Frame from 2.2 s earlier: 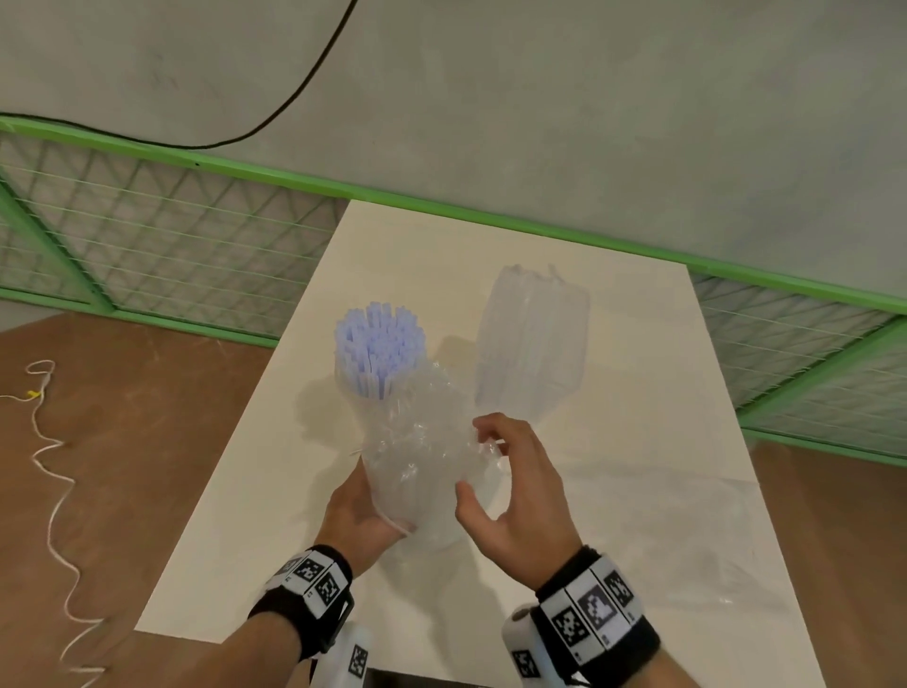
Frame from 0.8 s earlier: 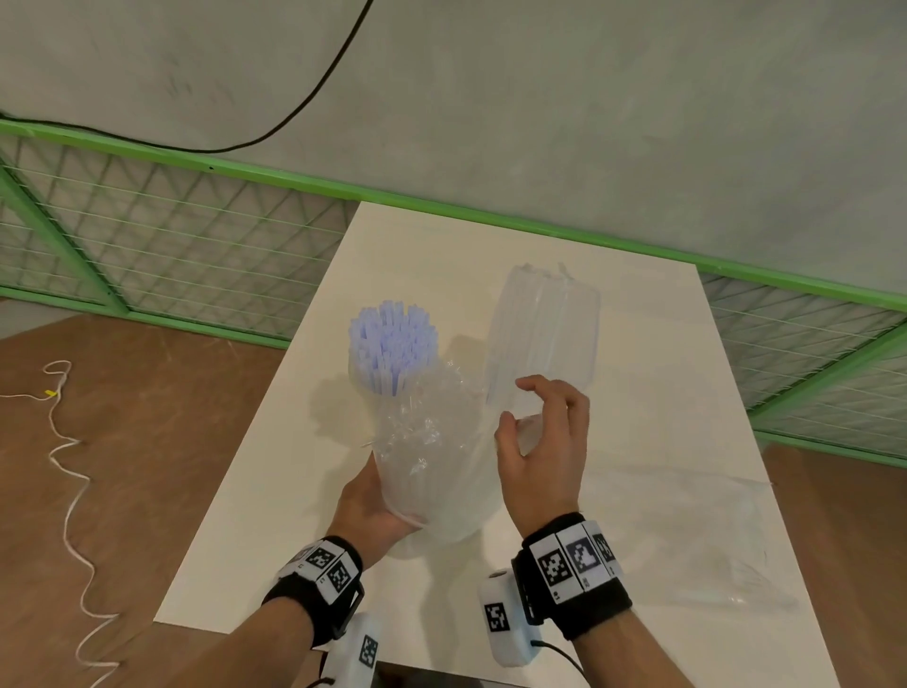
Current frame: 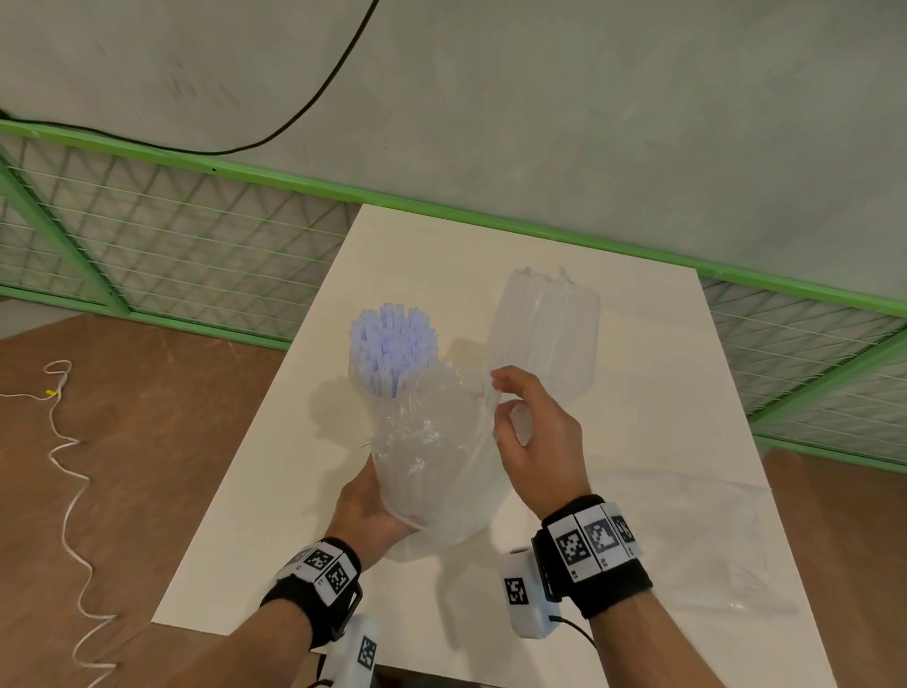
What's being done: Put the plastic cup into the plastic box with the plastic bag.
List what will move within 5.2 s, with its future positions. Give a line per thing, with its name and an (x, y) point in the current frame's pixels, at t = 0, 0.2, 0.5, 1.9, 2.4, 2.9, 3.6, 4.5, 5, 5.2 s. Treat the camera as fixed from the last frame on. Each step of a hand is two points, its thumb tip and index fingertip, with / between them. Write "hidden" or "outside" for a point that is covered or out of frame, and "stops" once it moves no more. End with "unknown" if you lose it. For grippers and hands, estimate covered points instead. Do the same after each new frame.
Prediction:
handful of clear plastic straws: (489, 454) (486, 456) (504, 430) hidden hidden hidden hidden hidden hidden hidden
right hand: (504, 411)/(493, 379) (492, 412)/(492, 398) (523, 369)/(529, 352) (496, 348)/(478, 309) (530, 315)/(532, 273) (516, 315)/(523, 263) (495, 442)/(500, 363) (470, 425)/(471, 393) (466, 426)/(464, 389) (467, 425)/(461, 402)

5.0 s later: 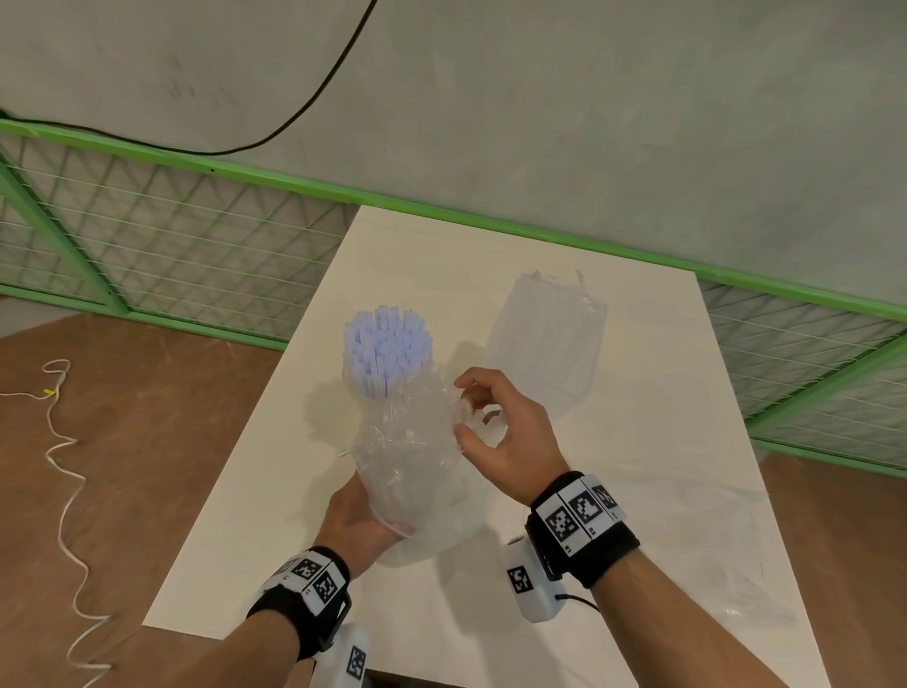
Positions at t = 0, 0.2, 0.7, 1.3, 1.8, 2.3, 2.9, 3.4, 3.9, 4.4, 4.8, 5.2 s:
handful of clear plastic straws: (472, 447) (472, 451) (473, 449) (483, 435) (583, 332) (594, 277) (562, 330) hidden hidden hidden hidden hidden
right hand: (459, 430)/(457, 393) (461, 429)/(455, 405) (460, 410)/(463, 392) (477, 380)/(491, 365) (625, 239)/(653, 217) (648, 192)/(671, 174) (561, 269)/(568, 254) (521, 339)/(511, 262) (519, 323)/(512, 284) (470, 402)/(439, 345) (446, 416)/(440, 387) (448, 406)/(443, 387)

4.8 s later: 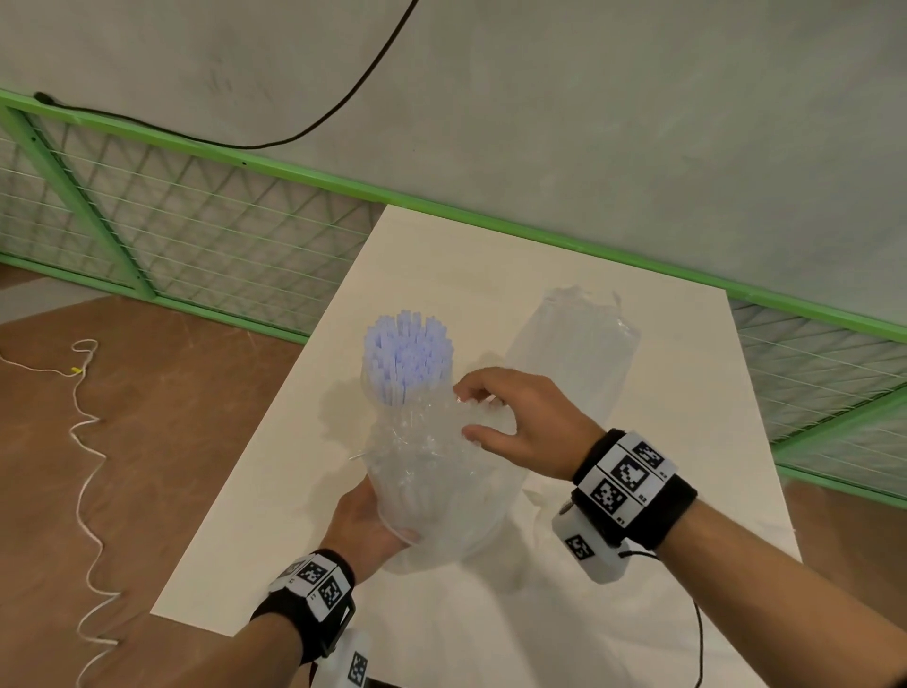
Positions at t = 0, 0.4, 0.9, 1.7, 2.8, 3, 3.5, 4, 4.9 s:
handful of clear plastic straws: hidden (480, 453) (480, 453) (601, 351) hidden hidden hidden hidden hidden
right hand: (463, 429)/(459, 398) (466, 418)/(462, 398) (474, 411)/(465, 397) (647, 254)/(654, 223) (536, 333)/(534, 303) (554, 311)/(552, 307) (531, 359)/(495, 324) (507, 426)/(454, 360) (458, 472)/(467, 433)

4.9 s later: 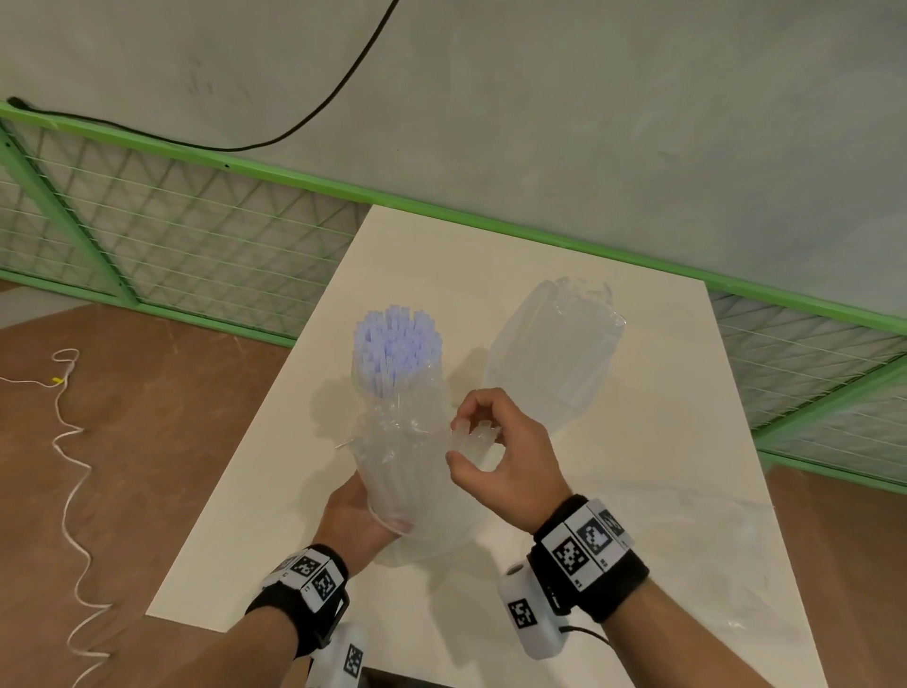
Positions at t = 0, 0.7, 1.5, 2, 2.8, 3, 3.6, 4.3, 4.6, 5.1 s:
handful of clear plastic straws: (468, 461) (468, 462) (476, 461) (529, 402) hidden hidden hidden hidden hidden hidden
right hand: (449, 458)/(457, 419) (455, 429)/(458, 411) (475, 411)/(473, 402) (560, 319)/(573, 299) (555, 317)/(553, 288) (549, 339)/(542, 296) (527, 318)/(512, 284) (447, 414)/(419, 355) (441, 413)/(428, 376) (443, 417)/(442, 401)

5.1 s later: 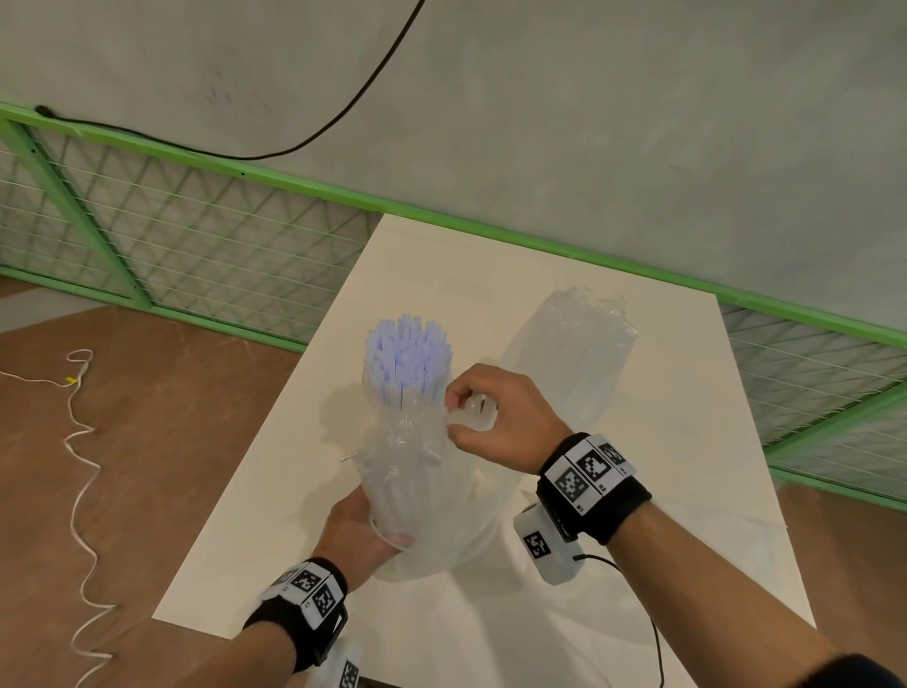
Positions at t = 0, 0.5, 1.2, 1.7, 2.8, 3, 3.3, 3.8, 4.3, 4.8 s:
large bundle of clear plastic straws: (408, 471) (407, 472) (406, 473) (409, 470) (409, 469) (409, 469) (409, 468) (406, 467) (423, 492) (421, 485)
handful of clear plastic straws: (468, 447) (470, 456) (480, 449) (619, 288) hidden hidden hidden hidden hidden hidden
left hand: (418, 544)/(404, 495) (416, 542)/(402, 494) (415, 538)/(404, 490) (416, 540)/(405, 492) (416, 537)/(404, 494) (415, 539)/(404, 492) (417, 539)/(403, 489) (426, 556)/(399, 450) (439, 555)/(423, 474) (439, 545)/(399, 442)
right hand: (452, 428)/(452, 412) (455, 418)/(450, 404) (475, 390)/(475, 370) (713, 169)/(718, 149) (536, 350)/(524, 310) (534, 337)/(521, 303) (471, 483)/(479, 401) (434, 504)/(447, 399) (432, 537)/(431, 448) (426, 535)/(416, 426)

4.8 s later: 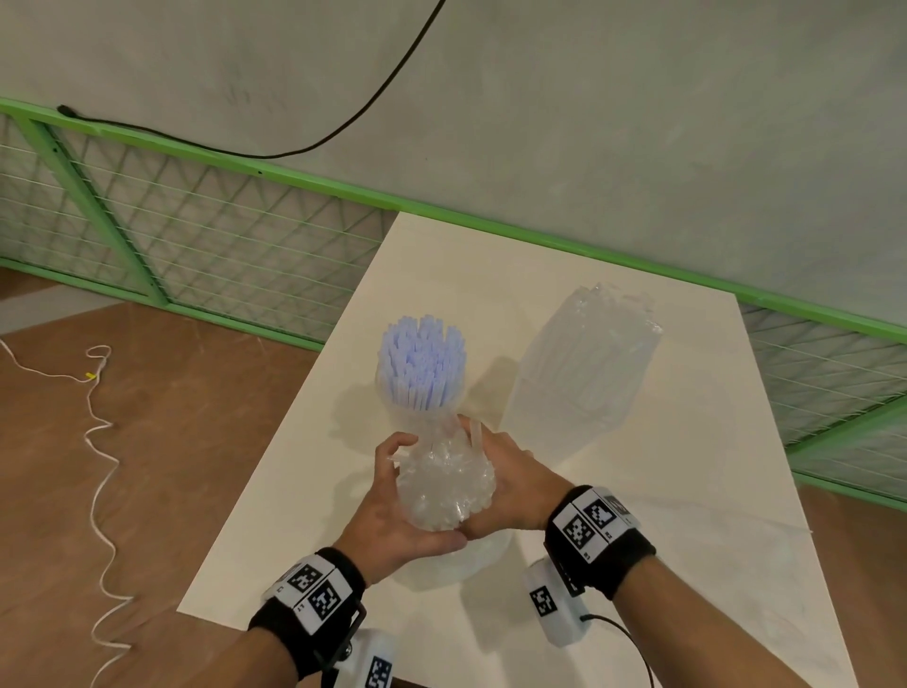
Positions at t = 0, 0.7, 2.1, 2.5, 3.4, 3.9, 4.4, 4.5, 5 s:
large bundle of clear plastic straws: (444, 484) (442, 469) (438, 469) (435, 467) stops
handful of clear plastic straws: hidden hidden (496, 459) (502, 460) (626, 328) (631, 343) hidden hidden hidden
left hand: (463, 545)/(421, 440) (465, 508)/(441, 448) (482, 516)/(454, 454) (478, 514)/(453, 453) (475, 509)/(445, 450) (473, 507)/(443, 456) stops
right hand: (450, 534)/(439, 425) (461, 515)/(455, 422) (477, 433)/(471, 415) (493, 415)/(489, 403) (690, 219)/(710, 209) (651, 253)/(656, 240) (568, 388)/(569, 312) (564, 408)/(570, 317) (531, 349)/(523, 343)

